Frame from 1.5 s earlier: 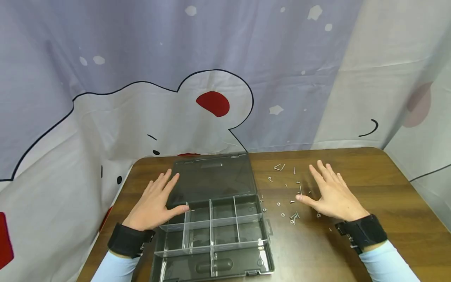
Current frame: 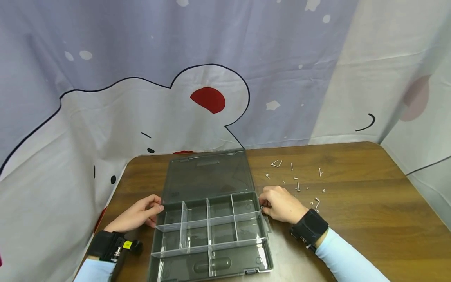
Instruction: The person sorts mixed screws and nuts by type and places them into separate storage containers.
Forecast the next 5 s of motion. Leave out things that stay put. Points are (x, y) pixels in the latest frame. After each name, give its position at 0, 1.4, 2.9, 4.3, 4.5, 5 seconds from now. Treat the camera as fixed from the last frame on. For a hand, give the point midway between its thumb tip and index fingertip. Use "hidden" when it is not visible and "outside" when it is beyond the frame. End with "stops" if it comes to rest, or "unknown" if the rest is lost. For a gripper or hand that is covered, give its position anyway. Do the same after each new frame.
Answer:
small silver hex nut: (262, 208) (251, 198) (245, 204) stops
small silver hex nut: (281, 212) (281, 212) (281, 212) (278, 211) (274, 207) (255, 199)
right hand: (261, 207) (248, 198) (266, 199) (277, 210) (273, 205) (254, 198)

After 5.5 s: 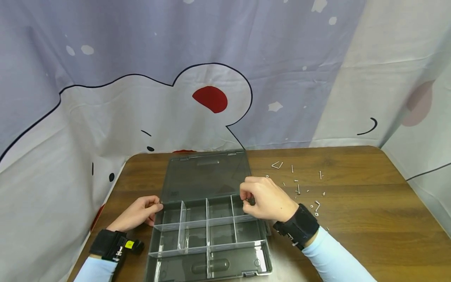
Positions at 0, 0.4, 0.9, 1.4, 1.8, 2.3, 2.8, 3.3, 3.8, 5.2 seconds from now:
small silver hex nut: (267, 176) (267, 176) (267, 176) (267, 176) (267, 176) (267, 176) (266, 176) (267, 179) (260, 180) (246, 218)
right hand: (245, 200) (241, 200) (235, 192) (248, 180) (255, 174) (261, 175) (266, 177) (268, 178) (259, 180) (243, 195)

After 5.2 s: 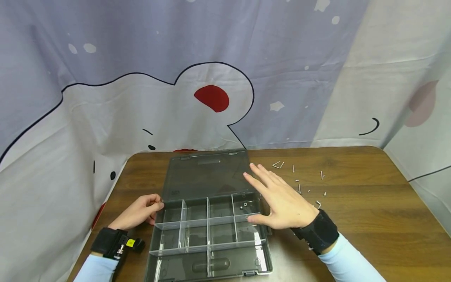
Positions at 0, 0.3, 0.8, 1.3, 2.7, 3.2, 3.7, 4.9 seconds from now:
small silver hex nut: (277, 202) (277, 202) (277, 202) (276, 203) (266, 198) (251, 198) (246, 199) (247, 210)
right hand: (244, 194) (254, 195) (263, 200) (272, 202) (264, 197) (249, 196) (240, 198) (276, 215)

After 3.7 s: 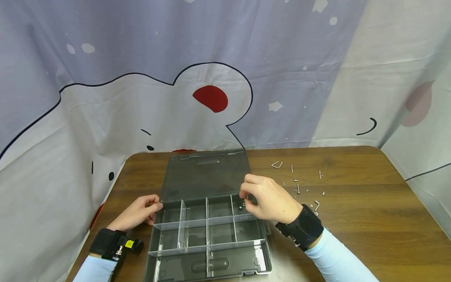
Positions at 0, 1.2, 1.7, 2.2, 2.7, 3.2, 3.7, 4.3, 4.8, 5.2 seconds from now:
small silver hex nut: (245, 199) (246, 210) stops
small silver hex nut: (289, 221) (289, 221) (289, 221) (289, 222) (289, 222) (275, 207) (254, 199) (249, 211) stops
right hand: (239, 198) (275, 214) (285, 221) (285, 222) (287, 222) (274, 206) (252, 198) (236, 196) (247, 198) (279, 197)

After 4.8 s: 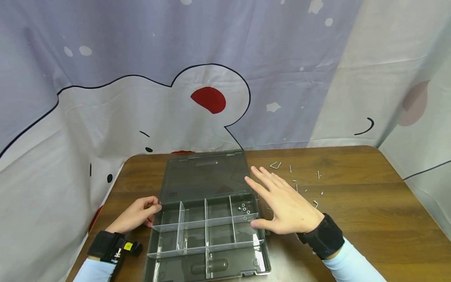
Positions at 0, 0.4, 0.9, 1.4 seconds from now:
right hand: (246, 198) (277, 197) (305, 203) (310, 212)

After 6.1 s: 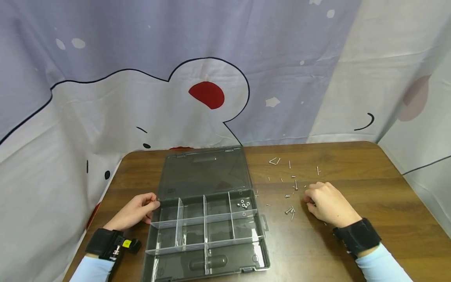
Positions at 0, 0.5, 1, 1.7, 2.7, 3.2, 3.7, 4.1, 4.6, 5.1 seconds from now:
small silver hex nut: (308, 202) (307, 205) (294, 198) (256, 194) (251, 207) stops
right hand: (305, 201) (307, 203) (293, 197) (255, 192) (240, 192) (261, 185) (279, 175) (287, 176) (292, 178) (284, 172)

